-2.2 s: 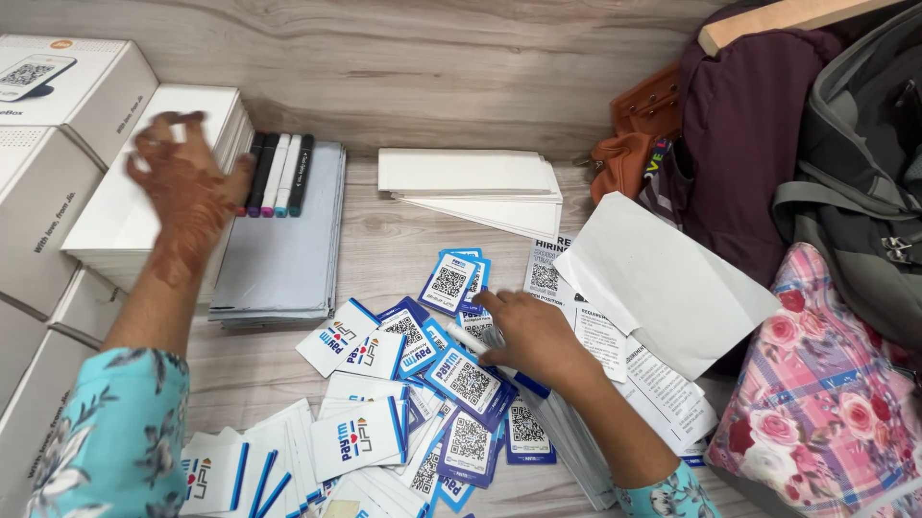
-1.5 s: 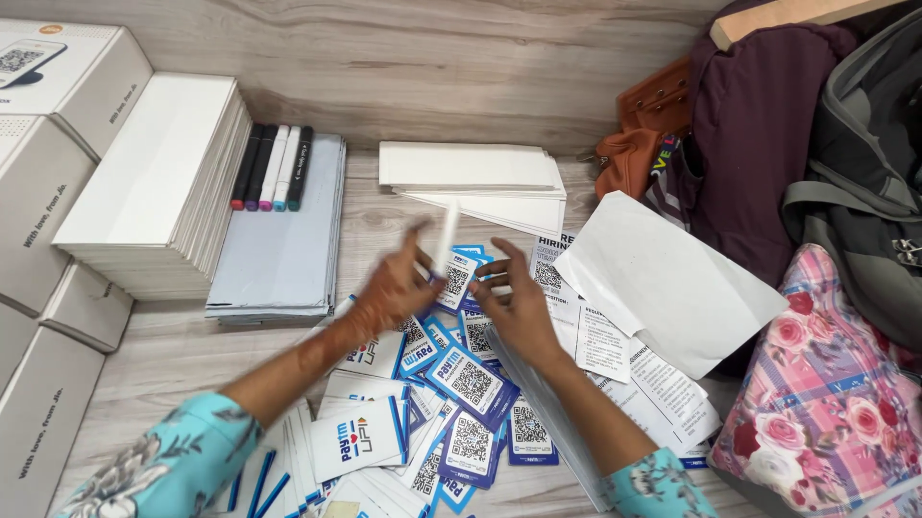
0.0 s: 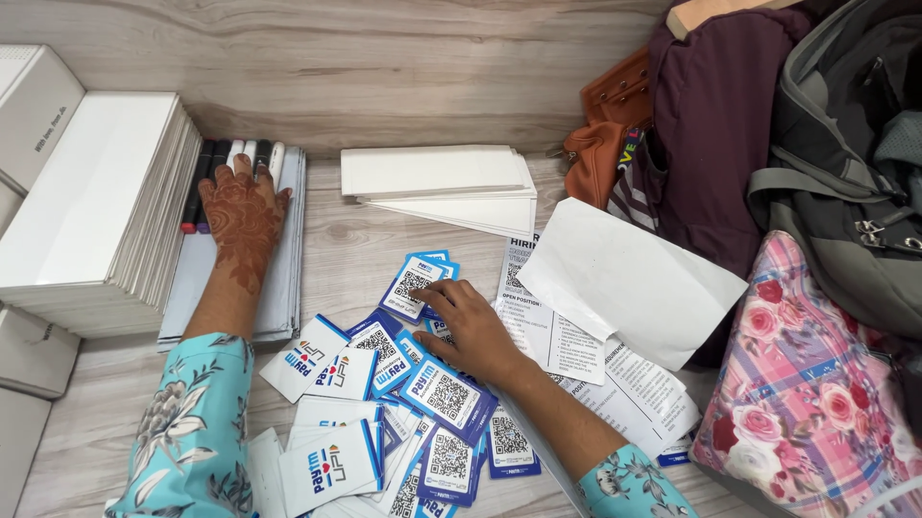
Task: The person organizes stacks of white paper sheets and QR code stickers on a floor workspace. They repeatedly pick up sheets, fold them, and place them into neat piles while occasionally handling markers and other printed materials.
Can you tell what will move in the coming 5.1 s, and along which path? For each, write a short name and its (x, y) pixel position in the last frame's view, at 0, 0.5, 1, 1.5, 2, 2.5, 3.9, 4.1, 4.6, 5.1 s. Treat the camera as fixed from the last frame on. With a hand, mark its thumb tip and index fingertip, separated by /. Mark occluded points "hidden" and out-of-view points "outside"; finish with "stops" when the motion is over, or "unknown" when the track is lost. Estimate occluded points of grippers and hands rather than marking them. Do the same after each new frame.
pile of Paytm QR stickers: (389, 403) (389, 403) (389, 403) (363, 438) (385, 416) (395, 397) (388, 403) stops
bunch of white sheets: (431, 170) (431, 170) (431, 170) (431, 170) (431, 170) (431, 170) (429, 174) (423, 174) (434, 179) (428, 192)
left hand: (286, 190)/(261, 173) (296, 195)/(279, 163) (412, 374)/(414, 344) outside/(264, 415) (308, 506)/(315, 410) (411, 402)/(406, 338) (395, 365)/(405, 338) stops
right hand: (413, 338)/(413, 294) (413, 337)/(413, 293) (420, 335)/(421, 295) outside/(379, 466) outside/(362, 506) (420, 461)/(410, 408) (345, 230)/(346, 164) (348, 252)/(333, 186) (401, 245)/(346, 177) (377, 257)/(355, 169)

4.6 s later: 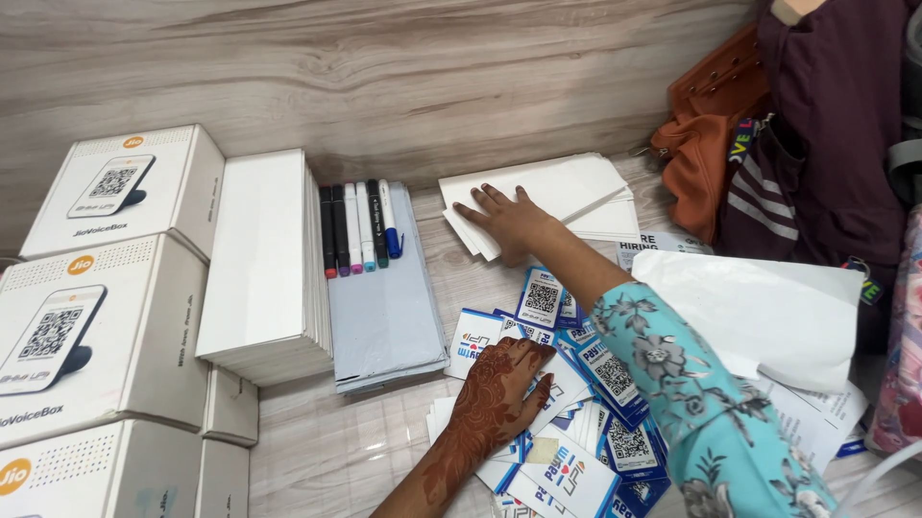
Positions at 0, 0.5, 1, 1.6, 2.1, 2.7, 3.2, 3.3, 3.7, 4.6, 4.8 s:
bunch of white sheets: (534, 197) (540, 211) (527, 164) (511, 181) (535, 263) (558, 259) (531, 269) (497, 253) (442, 265) (254, 264) (254, 247)
left hand: (548, 380)/(549, 355) (546, 381)/(549, 354) (528, 363)/(510, 310) (515, 336)/(471, 288) (546, 386)/(526, 309) (555, 411)/(532, 315) (556, 414)/(522, 315) (540, 401)/(511, 309) (447, 336)/(482, 303) (532, 356)/(532, 324) (543, 363)/(539, 325)
right hand: (510, 264)/(451, 207) (500, 279)/(469, 199) (497, 146)/(556, 42) (486, 266)/(540, 157) (508, 348)/(558, 220) (515, 383)/(553, 253) (523, 409)/(541, 264) (539, 412)/(525, 280) (499, 372)/(479, 359) (259, 370)/(209, 338) (238, 375)/(202, 306)

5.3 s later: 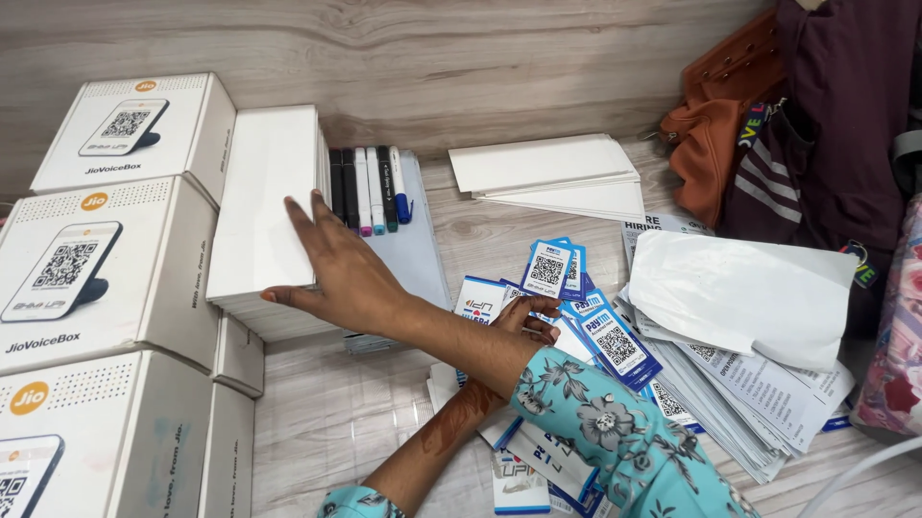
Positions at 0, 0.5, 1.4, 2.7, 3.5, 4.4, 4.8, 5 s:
bunch of white sheets: (539, 163) (539, 163) (539, 163) (545, 163) (550, 165) (558, 168) (470, 309) (442, 295)
left hand: (565, 352)/(557, 306) (558, 327)/(550, 301) (556, 335)/(558, 319) (551, 347)/(564, 323) (550, 346)/(562, 325) (539, 321)/(492, 263) (494, 331)/(509, 320) (495, 335)/(476, 313)
right hand: (268, 302)/(296, 197) (278, 311)/(299, 172) (276, 189)/(307, 137) (479, 206)/(494, 162) (475, 204)/(501, 174) (557, 181)/(559, 174) (485, 407)/(473, 380) (510, 397)/(475, 310)

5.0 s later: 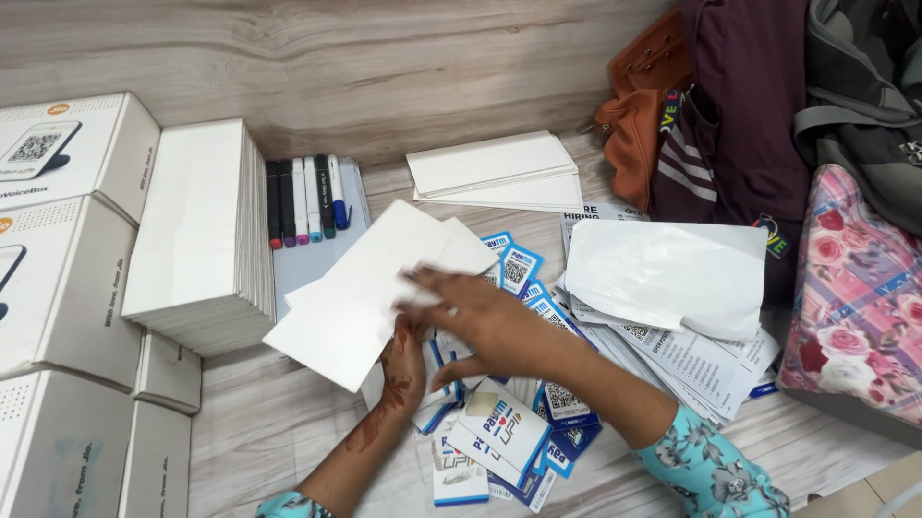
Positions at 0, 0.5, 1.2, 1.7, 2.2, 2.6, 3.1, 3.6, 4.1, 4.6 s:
bunch of white sheets: (367, 296) (414, 309) (475, 181) (509, 201) (476, 194) (483, 187) (423, 210) (335, 276) (302, 257) (225, 245)
left hand: (439, 334)/(424, 314) (455, 336)/(451, 325) (485, 342)/(441, 276) (454, 309)/(458, 274) (464, 312)/(461, 273) (479, 332)/(446, 265) (462, 348)/(449, 276) (349, 329)/(377, 296) (292, 321)/(321, 281) (402, 297)/(428, 301)
right hand: (438, 392)/(396, 308) (474, 333)/(440, 236) (470, 298)/(499, 182) (465, 314)/(477, 211) (457, 317)/(482, 196) (460, 322)/(480, 195) (453, 351)/(459, 211) (420, 364)/(386, 289) (375, 330)/(339, 275) (265, 348)/(264, 286)

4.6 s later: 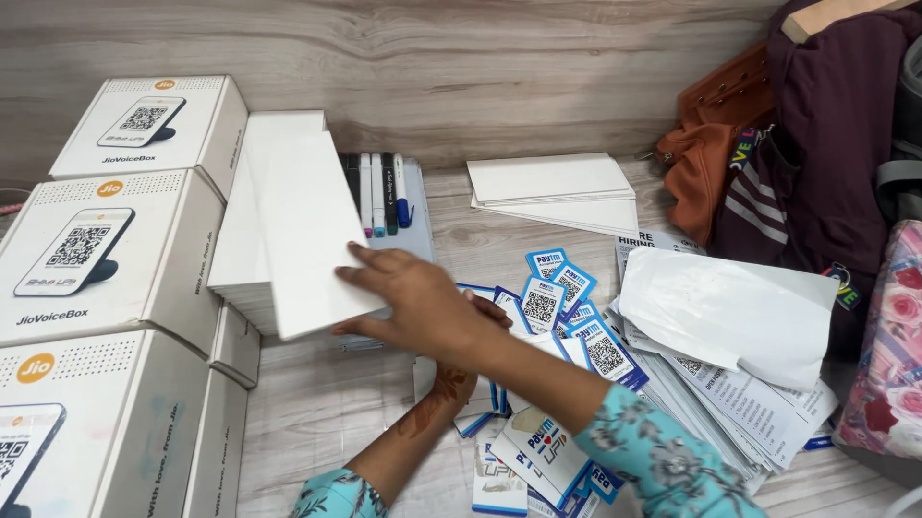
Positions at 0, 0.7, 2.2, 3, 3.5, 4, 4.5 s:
bunch of white sheets: (313, 230) (270, 209) (278, 194) stops
bunch of white sheets: (547, 177) (547, 177) (547, 177) (554, 180) (560, 175) (565, 171) (500, 325)
left hand: (461, 301)/(484, 308) (492, 298)/(508, 315) (493, 298)/(508, 314) (506, 308)/(515, 324) (507, 306)/(516, 322) (509, 308)/(511, 303) (520, 328)/(501, 277)
right hand: (338, 335)/(340, 274) (275, 315)/(322, 213) (286, 301)/(296, 200) (496, 211)/(523, 164) (489, 204)/(503, 174) (527, 194)/(506, 169) (470, 422)/(446, 394)

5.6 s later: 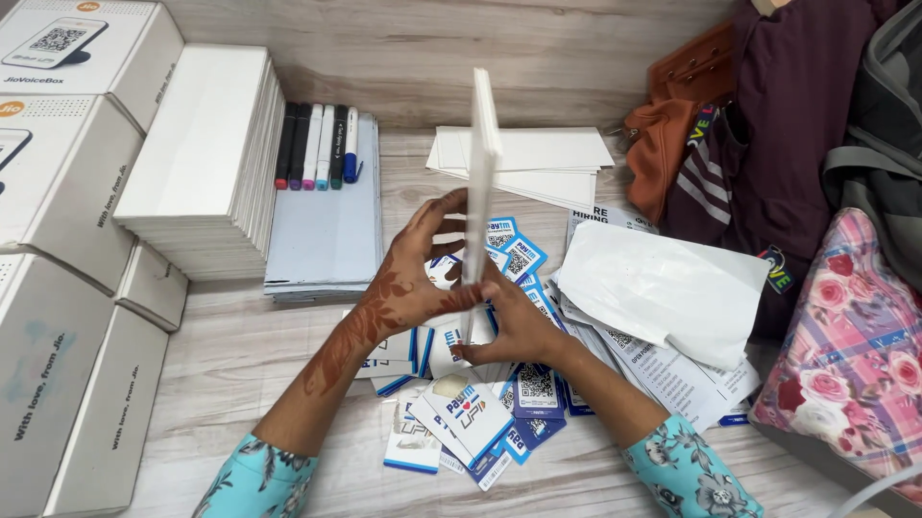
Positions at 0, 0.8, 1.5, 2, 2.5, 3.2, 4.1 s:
bunch of white sheets: (478, 201) (380, 226) (188, 161) (196, 129) (199, 122) stops
left hand: (498, 300)/(469, 195) (370, 222)/(444, 215) (478, 299)/(476, 273) (483, 298)/(477, 275) (483, 293)/(479, 272) (478, 294)/(477, 274) (480, 289)/(481, 267)
right hand: (455, 357)/(459, 255) (412, 311)/(392, 287) (156, 287)/(157, 206) (166, 226)/(170, 158) (171, 214)/(250, 134) (322, 161)/(350, 92) (422, 197)/(443, 154)

